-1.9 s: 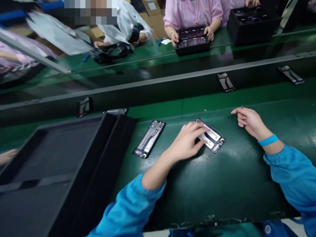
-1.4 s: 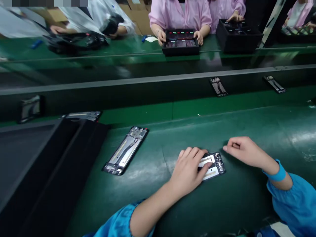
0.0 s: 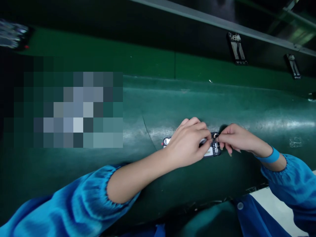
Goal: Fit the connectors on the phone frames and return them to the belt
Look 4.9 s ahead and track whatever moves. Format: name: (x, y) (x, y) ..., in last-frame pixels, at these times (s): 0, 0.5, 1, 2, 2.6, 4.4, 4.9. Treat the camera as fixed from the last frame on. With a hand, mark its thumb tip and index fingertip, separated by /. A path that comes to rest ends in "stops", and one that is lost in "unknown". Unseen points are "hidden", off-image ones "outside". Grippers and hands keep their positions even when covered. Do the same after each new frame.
left hand: (210, 139)/(208, 144) (209, 136)/(209, 141) (213, 132)/(210, 136) (209, 161)/(214, 138) (208, 159)/(212, 138) unknown
right hand: (216, 139)/(221, 150) (215, 139)/(221, 149) (216, 139)/(224, 148) (222, 135)/(223, 143) (222, 128)/(224, 140) (176, 143)/(192, 145) (216, 136)/(222, 147)

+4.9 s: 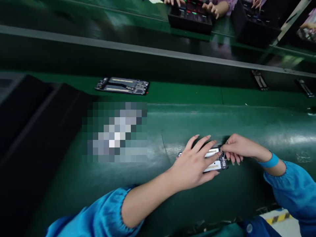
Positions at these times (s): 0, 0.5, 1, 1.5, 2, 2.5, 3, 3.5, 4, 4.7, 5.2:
phone frame with black flex cable: (203, 161) (202, 162) (201, 162) (207, 162) (210, 163) (211, 163) (216, 168) (245, 167) (250, 168) (240, 91) (237, 84)
phone frame with black flex cable: (122, 86) (122, 86) (122, 86) (122, 86) (122, 86) (122, 86) (122, 86) (122, 86) (122, 86) (167, 89) (170, 89)
left hand: (218, 173)/(221, 155) (192, 147)/(193, 148) (192, 149)/(193, 153) (212, 144)/(213, 149) (200, 150)/(201, 152) (212, 145)/(214, 149) (213, 149)/(211, 148) (222, 148)/(221, 149) (223, 151)/(221, 152) (156, 81)/(147, 83) (157, 80)/(153, 82)
right hand: (222, 150)/(228, 160) (222, 151)/(227, 163) (223, 151)/(227, 162) (222, 150)/(225, 160) (221, 151)/(225, 161) (221, 150)/(225, 161) (228, 144)/(225, 151) (228, 146)/(226, 150) (230, 148)/(232, 155) (231, 105)/(236, 106) (229, 107)/(228, 101)

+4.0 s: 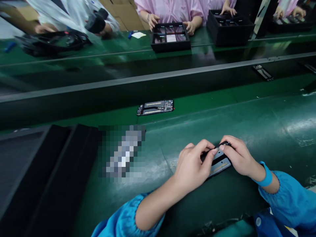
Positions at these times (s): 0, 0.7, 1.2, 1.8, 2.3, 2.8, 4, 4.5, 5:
phone frame with black flex cable: (211, 163) (214, 93) (210, 88) stops
phone frame with black flex cable: (155, 107) (159, 106) (162, 106) (197, 161) (199, 169) (192, 169) (196, 161) (195, 176) (196, 173)
left hand: (214, 151)/(214, 153) (149, 102)/(142, 105) (150, 101)/(146, 103) (197, 160)/(194, 146) (221, 159)/(216, 141) (214, 153)/(212, 154) (212, 151)/(212, 155) (217, 156)/(215, 156) (215, 156)/(214, 157)
right hand: (221, 147)/(224, 154) (220, 106)/(224, 106) (218, 107)/(217, 103) (219, 109)/(217, 110) unknown

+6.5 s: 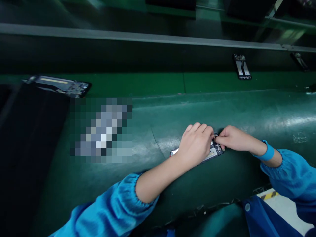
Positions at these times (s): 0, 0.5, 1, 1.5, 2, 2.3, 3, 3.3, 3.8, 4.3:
phone frame with black flex cable: (197, 149) (197, 151) (198, 151) (198, 152) (198, 151) (198, 155) stops
left hand: (211, 135)/(210, 137) (210, 161)/(215, 145) (211, 161)/(216, 142) (210, 160)/(213, 142) (210, 161)/(213, 146) (185, 143)/(186, 146) (185, 144)/(186, 147) (189, 143)/(190, 146) (205, 136)/(208, 142) (208, 136)/(210, 140)
right hand: (217, 140)/(223, 150) (220, 155)/(219, 158) (220, 138)/(220, 145) (218, 127)/(221, 139) (217, 141)/(221, 152) (217, 142)/(222, 153) (217, 143)/(222, 153) (217, 142)/(221, 153) stops

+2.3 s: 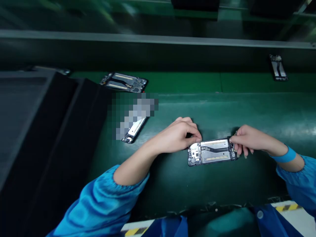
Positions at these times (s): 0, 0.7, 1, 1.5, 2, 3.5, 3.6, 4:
phone frame with black flex cable: (212, 151) (212, 152) (212, 151) (211, 152) (211, 153) (233, 85) (232, 79) (235, 77)
phone frame with black flex cable: (124, 82) (124, 82) (124, 82) (124, 82) (124, 82) (153, 81) (155, 83) (162, 81)
left hand: (201, 138)/(201, 141) (201, 140)/(202, 143) (204, 139)/(205, 143) (220, 134)/(223, 140) (223, 135)/(224, 139) (149, 72)/(136, 72) (146, 72)/(135, 73) (144, 65)/(143, 70)
right hand: (231, 142)/(236, 153) (231, 142)/(236, 152) (231, 142)/(235, 153) (230, 142)/(234, 152) (229, 142)/(233, 151) (242, 90)/(247, 94) (240, 88)/(244, 91) (238, 89)/(241, 89)

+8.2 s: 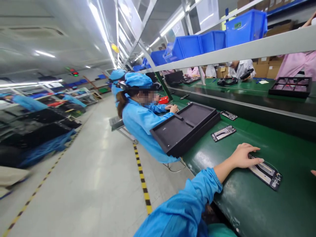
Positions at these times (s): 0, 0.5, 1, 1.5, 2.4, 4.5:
phone frame with black flex cable: (263, 171) (264, 173) (265, 175) (267, 168) (254, 166) (251, 162)
left hand: (263, 163)/(261, 150) (266, 170)/(265, 159) (266, 189)/(270, 159) (271, 180)/(268, 151) (267, 180)/(269, 155) (263, 177)/(265, 153)

